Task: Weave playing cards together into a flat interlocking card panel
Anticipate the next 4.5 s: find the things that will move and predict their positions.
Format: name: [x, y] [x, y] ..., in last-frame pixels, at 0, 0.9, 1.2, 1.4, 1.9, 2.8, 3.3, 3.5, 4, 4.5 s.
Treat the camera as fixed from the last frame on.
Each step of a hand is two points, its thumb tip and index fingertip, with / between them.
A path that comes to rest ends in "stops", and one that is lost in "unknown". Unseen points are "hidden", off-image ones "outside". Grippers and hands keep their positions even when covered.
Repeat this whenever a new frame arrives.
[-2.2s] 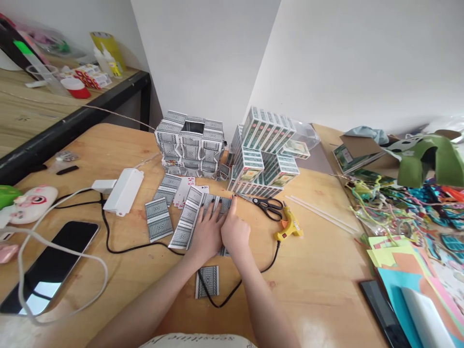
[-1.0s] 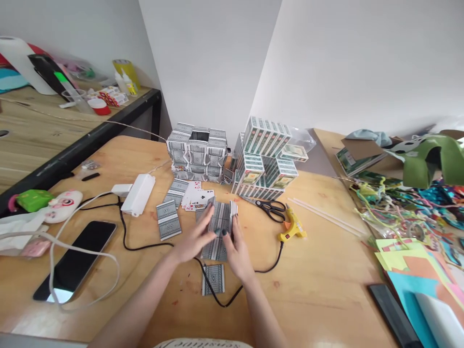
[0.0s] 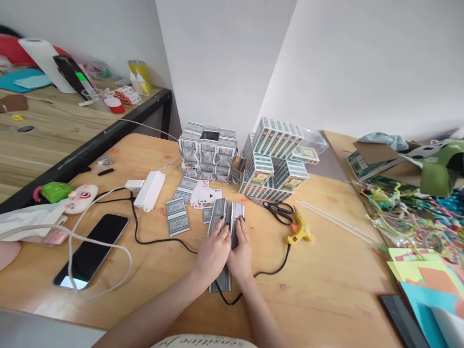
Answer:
woven playing card panel: [226, 220] [228, 227] [227, 227] [227, 227] [229, 227] [220, 224] [215, 230] stops
black ace playing card: [212, 196] [212, 196] [212, 196] [212, 196] [212, 196] [212, 196] [212, 196] [214, 194] [228, 180] [260, 215]
left hand: [224, 240]/[234, 234] [211, 216]/[213, 192] [213, 216]/[214, 194] [214, 217]/[215, 195] [213, 215]/[211, 194] [222, 199]/[226, 199] [205, 193]/[206, 186] [205, 196]/[206, 194] [216, 177]/[216, 179] [225, 201]/[229, 192]
right hand: [229, 239]/[237, 220] [251, 223]/[257, 204] [246, 223]/[253, 202] [246, 224]/[253, 202] [246, 220]/[252, 196] [249, 218]/[245, 218] [251, 225]/[242, 230] [252, 225]/[242, 231] [252, 225]/[246, 229] [256, 213]/[256, 217]

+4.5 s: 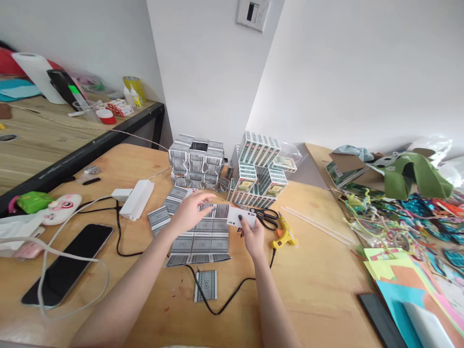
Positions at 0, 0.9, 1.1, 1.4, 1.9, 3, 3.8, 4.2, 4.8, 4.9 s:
left hand: [211, 207]/[216, 199] [193, 207]/[192, 200] [192, 206]/[192, 199] [193, 206]/[192, 200] [192, 207]/[192, 201] [189, 203]/[191, 203] stops

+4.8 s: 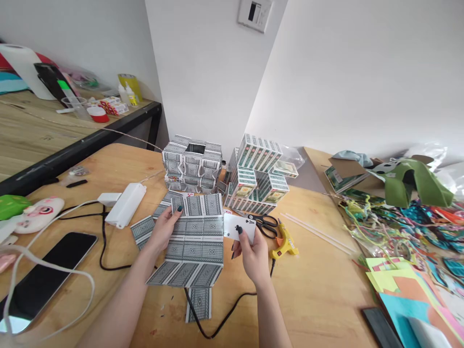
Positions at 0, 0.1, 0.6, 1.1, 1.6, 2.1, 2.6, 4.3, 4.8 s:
woven playing card panel: [194, 240] [195, 240] [197, 241] [196, 245] [195, 244] [196, 243] [198, 242] [197, 228] [201, 226]
black ace playing card: [239, 228] [240, 227] [239, 231] [237, 230] [237, 231] [237, 231] [236, 230] [228, 206] [232, 206]
left hand: [183, 210]/[185, 209] [183, 209]/[185, 208] [186, 211]/[186, 206] [189, 228]/[191, 219] [190, 228]/[192, 216] [191, 228]/[193, 217] [193, 225]/[194, 217] [181, 219]/[185, 208] [177, 230]/[184, 215]
right hand: [241, 230]/[240, 235] [242, 230]/[241, 235] [241, 230]/[243, 238] [239, 231]/[242, 238] [238, 232]/[240, 237] [237, 232]/[239, 237] [233, 231]/[237, 240] [228, 226]/[228, 216] [230, 229]/[228, 221]

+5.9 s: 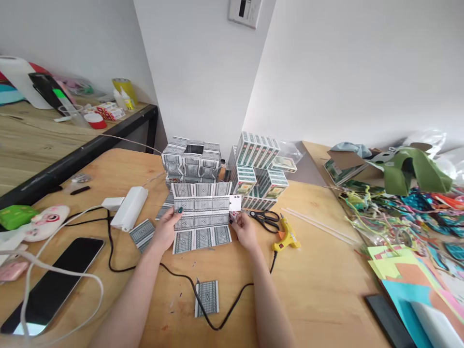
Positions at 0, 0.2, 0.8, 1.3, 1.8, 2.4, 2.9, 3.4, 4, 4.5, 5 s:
right hand: [234, 223]/[237, 224] [238, 221]/[240, 226] [248, 222]/[250, 222] [245, 224]/[243, 220] [245, 225]/[243, 225] [244, 224]/[240, 226] [244, 225]/[241, 226] [240, 225]/[237, 228] [237, 227]/[233, 231] [237, 228]/[231, 233] [235, 228]/[230, 234]

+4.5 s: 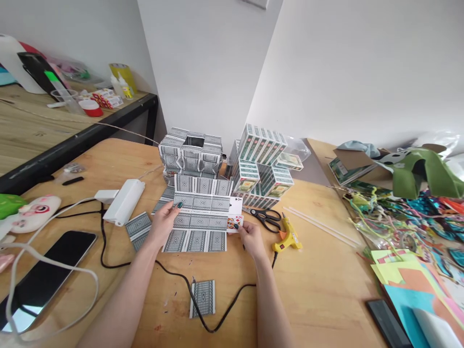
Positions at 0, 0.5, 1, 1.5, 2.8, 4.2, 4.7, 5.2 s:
woven playing card panel: [200, 213] [200, 214] [201, 213] [205, 219] [248, 199] [253, 201] [222, 217] [224, 216]
black ace playing card: [236, 206] [236, 207] [237, 206] [244, 212] [277, 212] [278, 210] [257, 211] [258, 210]
red face playing card: [235, 223] [234, 224] [235, 223] [242, 229] [268, 224] [271, 225] [256, 228] [257, 227]
red face playing card: hidden hidden hidden hidden hidden [206, 217] [181, 196] [182, 204]
colourful face playing card: hidden hidden hidden hidden hidden [204, 217] [179, 196] [170, 196]
left hand: [182, 206]/[184, 202] [182, 207]/[184, 202] [183, 206]/[185, 201] [186, 210]/[189, 205] [212, 230]/[216, 217] [202, 222]/[204, 208] [179, 205]/[177, 197] [171, 204]/[168, 196]
right hand: [236, 226]/[230, 231] [235, 226]/[229, 232] [235, 224]/[232, 232] [235, 227]/[233, 231] [261, 221]/[263, 218] [264, 220]/[264, 215] [249, 227]/[248, 223] [250, 226]/[249, 222]

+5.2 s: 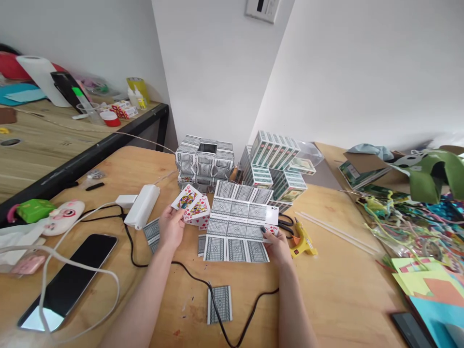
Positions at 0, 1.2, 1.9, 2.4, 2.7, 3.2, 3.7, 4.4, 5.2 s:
woven playing card panel: [238, 220] [236, 223] [236, 228] [236, 228] [235, 225] [245, 215] [245, 214] [244, 218] [242, 221]
black ace playing card: [272, 215] [270, 214] [269, 216] [269, 216] [269, 216] [282, 214] [282, 214] [279, 213] [276, 213]
red face playing card: [198, 208] [199, 209] [196, 210] [198, 210] [199, 211] [210, 195] [211, 194] [207, 203] [205, 208]
colourful face playing card: [186, 200] [192, 203] [193, 207] [194, 207] [193, 204] [201, 214] [201, 211] [204, 224] [204, 227]
left hand: [188, 208]/[184, 200] [191, 212]/[183, 208] [191, 215]/[184, 212] [192, 215]/[186, 212] [191, 212]/[186, 208] [195, 219]/[195, 218] [196, 218]/[196, 218] [199, 226]/[199, 231] [201, 228]/[196, 235]

